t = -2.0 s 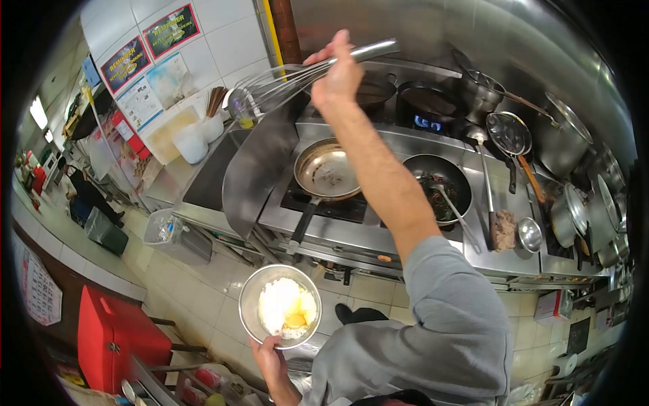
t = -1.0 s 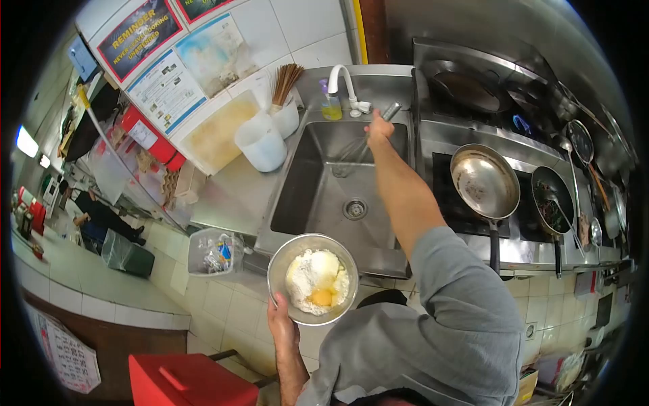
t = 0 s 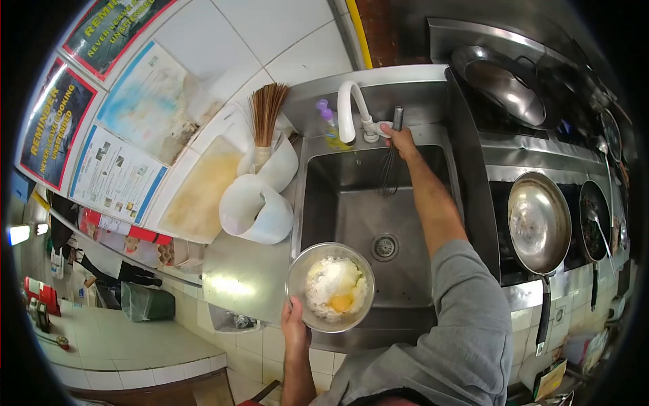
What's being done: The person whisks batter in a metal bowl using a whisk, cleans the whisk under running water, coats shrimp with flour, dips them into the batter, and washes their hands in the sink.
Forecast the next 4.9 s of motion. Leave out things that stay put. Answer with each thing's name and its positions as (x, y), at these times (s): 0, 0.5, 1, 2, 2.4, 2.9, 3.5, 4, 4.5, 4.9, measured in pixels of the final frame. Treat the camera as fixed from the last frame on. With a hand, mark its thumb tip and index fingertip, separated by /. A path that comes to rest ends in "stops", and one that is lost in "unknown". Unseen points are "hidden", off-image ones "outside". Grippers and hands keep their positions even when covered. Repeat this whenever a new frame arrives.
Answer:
metal mixing bowl: (331, 287) (338, 279) (347, 221) (358, 205) (351, 229) (346, 248) (348, 249) (348, 239) (354, 224) (352, 207)
metal whisk: (393, 151) (396, 150) (445, 140) (385, 208) (389, 230) (369, 264) (372, 261) (365, 262) (381, 231) (380, 227)
left hand: (292, 297)/(298, 286) (300, 286)/(309, 278) (323, 240)/(322, 218) (341, 215)/(344, 206) (328, 239)/(331, 230) (325, 255)/(331, 249) (324, 255)/(332, 248) (327, 248)/(334, 242) (332, 235)/(338, 226) (330, 217)/(336, 211)
right hand: (380, 124)/(383, 129) (379, 129)/(384, 130) (450, 104)/(451, 115) (375, 186)/(380, 197) (380, 210)/(387, 222) (357, 248)/(366, 257) (356, 245)/(367, 252) (356, 245)/(366, 251) (374, 213)/(378, 221) (369, 213)/(377, 218)

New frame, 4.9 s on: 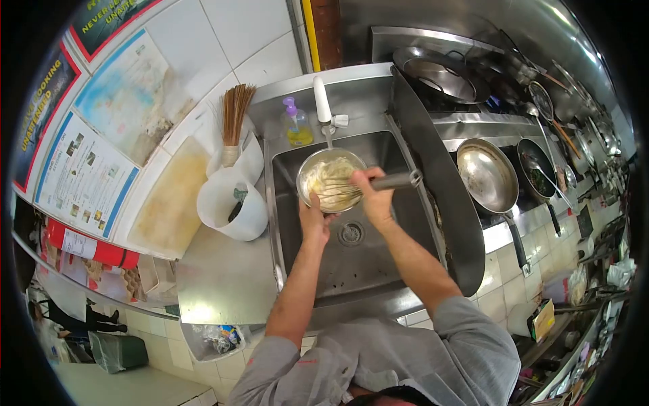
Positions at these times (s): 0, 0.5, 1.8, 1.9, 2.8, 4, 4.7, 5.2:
metal mixing bowl: (332, 181) (342, 185) (323, 181) (330, 181) (338, 196) (332, 170) (335, 197) (321, 224)
metal whisk: (366, 185) (373, 181) (362, 178) (373, 159) (370, 174) (368, 158) (341, 162) (347, 215)
left hand: (314, 192)/(316, 189) (322, 195)/(326, 190) (309, 194)/(308, 189) (314, 195)/(312, 190) (316, 209)/(318, 203) (316, 185)/(315, 179) (319, 206)/(320, 201) (302, 236)/(304, 230)
right hand: (355, 173)/(362, 179) (361, 165)/(366, 173) (352, 165)/(357, 172) (360, 146)/(364, 155) (365, 155)/(368, 166) (358, 140)/(361, 149) (326, 150)/(333, 158) (335, 213)/(341, 210)

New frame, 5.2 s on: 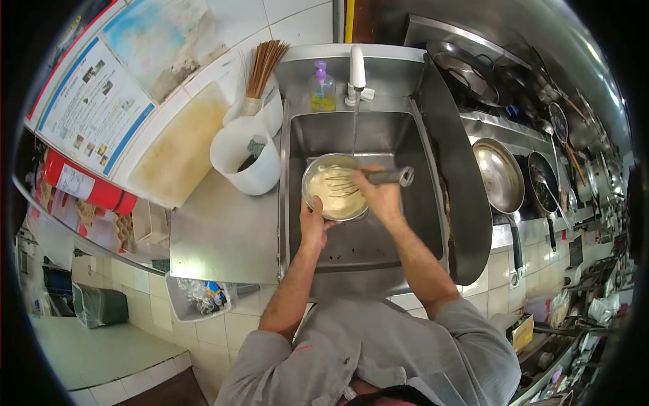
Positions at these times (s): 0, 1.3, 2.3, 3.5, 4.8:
metal mixing bowl: (337, 187) (341, 190) (354, 150) (350, 172) (354, 178)
metal whisk: (368, 180) (377, 191) (387, 155) (385, 165) (393, 152)
left hand: (316, 196)/(317, 191) (320, 197)/(323, 193) (334, 158)/(335, 154) (330, 177)/(332, 174) (332, 182)/(334, 180)
right hand: (357, 175)/(362, 174) (366, 189)/(370, 188) (375, 148)/(377, 149) (375, 161)/(381, 162) (380, 152)/(384, 156)

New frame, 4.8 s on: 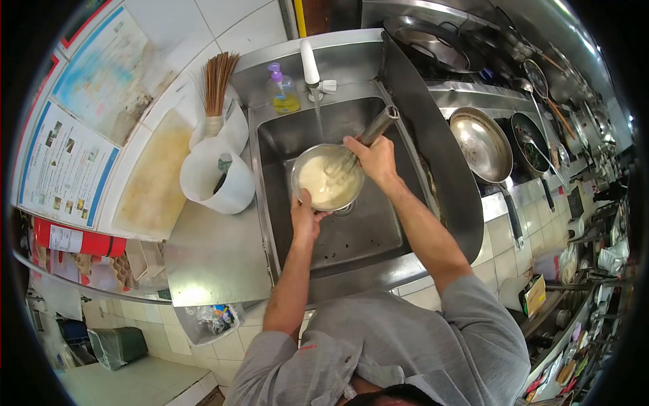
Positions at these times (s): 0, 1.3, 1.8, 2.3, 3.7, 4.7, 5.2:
metal mixing bowl: (328, 178) (328, 171) (328, 167) (328, 158) (332, 166) (322, 166) (331, 170)
metal whisk: (361, 144) (340, 153) (368, 142) (375, 132) (365, 146) (343, 153) (341, 148)
left hand: (305, 188)/(308, 184) (308, 180)/(311, 175) (305, 179)/(308, 174) (305, 168)/(308, 163) (309, 176)/(313, 172) (299, 176)/(304, 171) (306, 178)/(311, 174)
right hand: (346, 148)/(352, 151) (329, 158)/(338, 152) (356, 137)/(362, 140) (364, 124)/(369, 125) (351, 142)/(360, 140) (333, 157)/(341, 152) (330, 166)/(331, 153)

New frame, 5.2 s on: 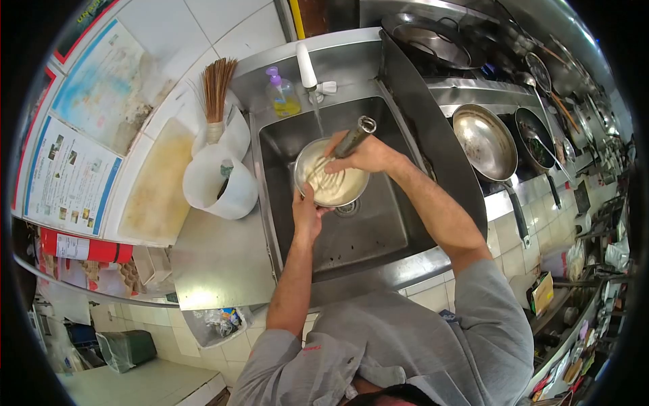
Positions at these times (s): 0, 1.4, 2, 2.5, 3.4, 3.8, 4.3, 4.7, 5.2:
metal mixing bowl: (332, 174) (333, 170) (327, 163) (338, 159) (329, 172) (326, 176) (326, 176) (331, 180) (333, 180)
metal whisk: (340, 152) (370, 136) (354, 132) (362, 125) (359, 144) (355, 154) (354, 146) (371, 137) (374, 136)
left hand: (307, 182)/(312, 178) (310, 181)/(313, 175) (303, 175)/(305, 170) (312, 169)/(315, 165) (305, 183)/(310, 178) (299, 188)/(305, 183) (302, 186)/(307, 181) (306, 191)/(312, 186) (309, 190)/(313, 184)
right hand: (329, 171)/(330, 157) (357, 137)/(363, 137) (338, 136)/(346, 130) (350, 116)/(357, 117) (346, 144)/(357, 142) (342, 166)/(347, 158) (343, 147)/(355, 149) (360, 133)/(365, 137) (361, 131)/(367, 133)

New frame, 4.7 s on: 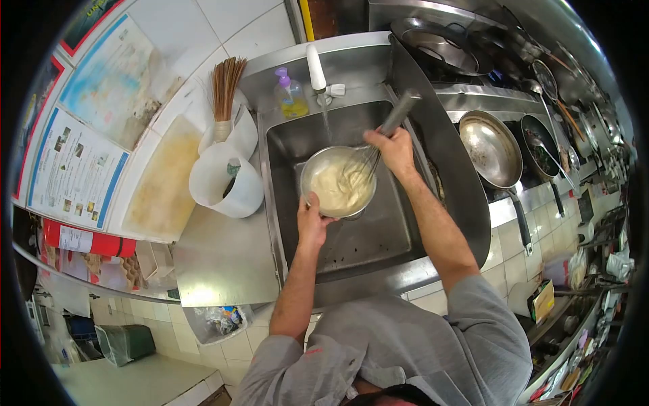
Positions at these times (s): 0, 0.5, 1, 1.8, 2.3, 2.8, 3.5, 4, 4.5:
metal whisk: (378, 140) (382, 140) (357, 149) (361, 158) (359, 152) (371, 154) (356, 159) (367, 150) (372, 151)
right hand: (368, 136)/(373, 140) (369, 135)/(375, 136) (342, 158)/(350, 151) (348, 159)/(353, 156) (342, 157)/(356, 153) (360, 147)/(366, 148) (344, 160)/(349, 156) (351, 148)/(357, 149) (363, 143)/(372, 146)

